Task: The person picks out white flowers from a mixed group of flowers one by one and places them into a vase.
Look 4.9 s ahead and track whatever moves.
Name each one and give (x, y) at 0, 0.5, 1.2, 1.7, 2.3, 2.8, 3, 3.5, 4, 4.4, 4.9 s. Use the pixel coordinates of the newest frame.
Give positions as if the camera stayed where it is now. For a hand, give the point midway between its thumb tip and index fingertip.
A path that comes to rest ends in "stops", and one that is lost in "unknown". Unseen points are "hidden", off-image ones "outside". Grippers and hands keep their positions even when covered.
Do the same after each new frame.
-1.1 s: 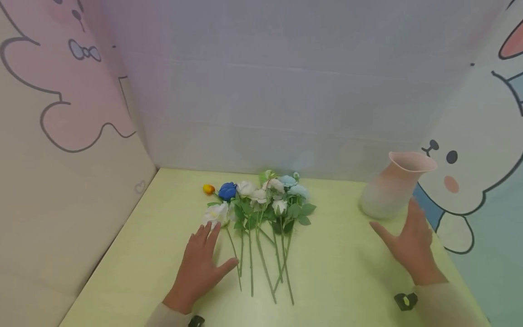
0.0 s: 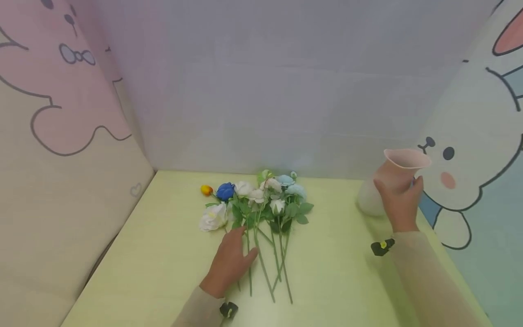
pink and white vase: (391, 183) (391, 182) (390, 183) (383, 188) (375, 192) (366, 195) (365, 196) (362, 197) (359, 197) (356, 199) (349, 200)
white rose with leafy stem: (247, 219) (247, 219) (247, 219) (247, 219) (246, 218) (247, 218) (247, 218) (248, 212) (241, 204) (247, 205) (253, 204)
left hand: (249, 237) (251, 233) (251, 232) (249, 232) (246, 237) (244, 236) (244, 235) (246, 232) (246, 227) (249, 229) (257, 230)
right hand: (397, 174) (392, 168) (390, 175) (382, 178) (375, 184) (367, 189) (366, 190) (362, 191) (359, 193) (354, 194) (348, 195)

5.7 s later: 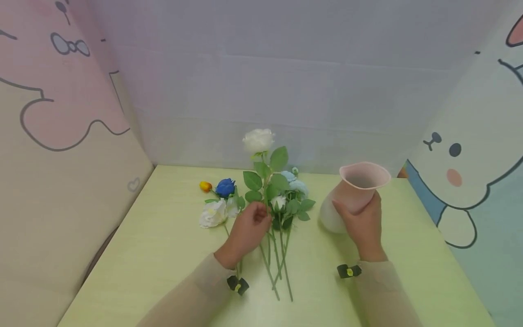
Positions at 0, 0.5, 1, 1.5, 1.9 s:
white rose with leafy stem: (266, 190) (269, 168) (282, 153) (286, 146) (284, 131)
left hand: (269, 214) (274, 193) (292, 178) (298, 167) (302, 150)

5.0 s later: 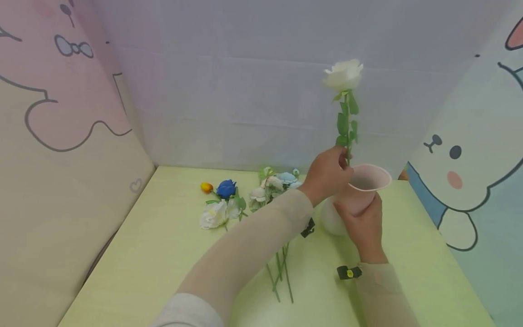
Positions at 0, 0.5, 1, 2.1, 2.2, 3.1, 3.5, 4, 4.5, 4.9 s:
white rose with leafy stem: (348, 134) (353, 141) (370, 176) stops
left hand: (346, 164) (347, 171) (347, 172) (304, 183) (301, 188) (280, 219) (278, 228) (276, 231) (270, 229) (260, 223)

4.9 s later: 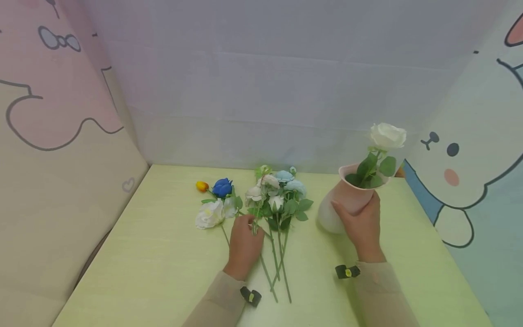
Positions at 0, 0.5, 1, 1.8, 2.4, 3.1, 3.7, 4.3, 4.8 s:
white double-bloom flower stem with buds: (256, 217) (257, 218) (257, 217) (260, 215) (264, 214) (263, 212) (264, 211) (263, 209) (252, 205)
left hand: (257, 223) (252, 222) (252, 223) (259, 225) (264, 225) (265, 224) (265, 223) (267, 220) (262, 215)

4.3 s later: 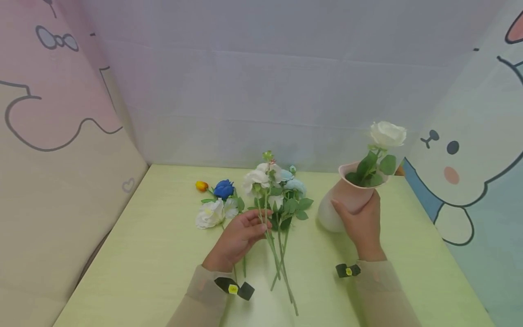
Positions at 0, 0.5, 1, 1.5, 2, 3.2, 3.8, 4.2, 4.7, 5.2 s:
white double-bloom flower stem with buds: (263, 211) (255, 208) (251, 205) (246, 193) (248, 183) (251, 146) (252, 124) (264, 110) (286, 105) (301, 112)
left hand: (267, 220) (263, 215) (259, 213) (257, 200) (261, 189) (271, 147) (275, 128) (290, 118) (313, 119) (326, 129)

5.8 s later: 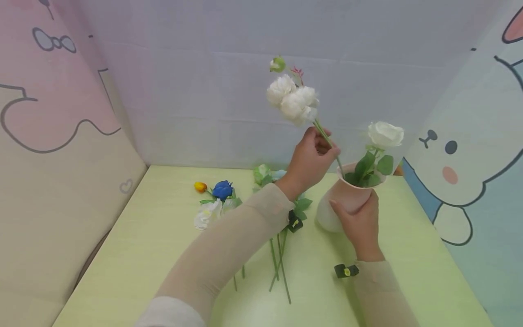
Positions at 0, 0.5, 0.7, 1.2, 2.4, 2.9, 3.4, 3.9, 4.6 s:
white double-bloom flower stem with buds: (315, 124) (323, 132) (326, 137) (332, 144) (343, 170) stops
left hand: (335, 141) (338, 149) (339, 152) (343, 159) (333, 171) (309, 178) (278, 195) (268, 213) (268, 229)

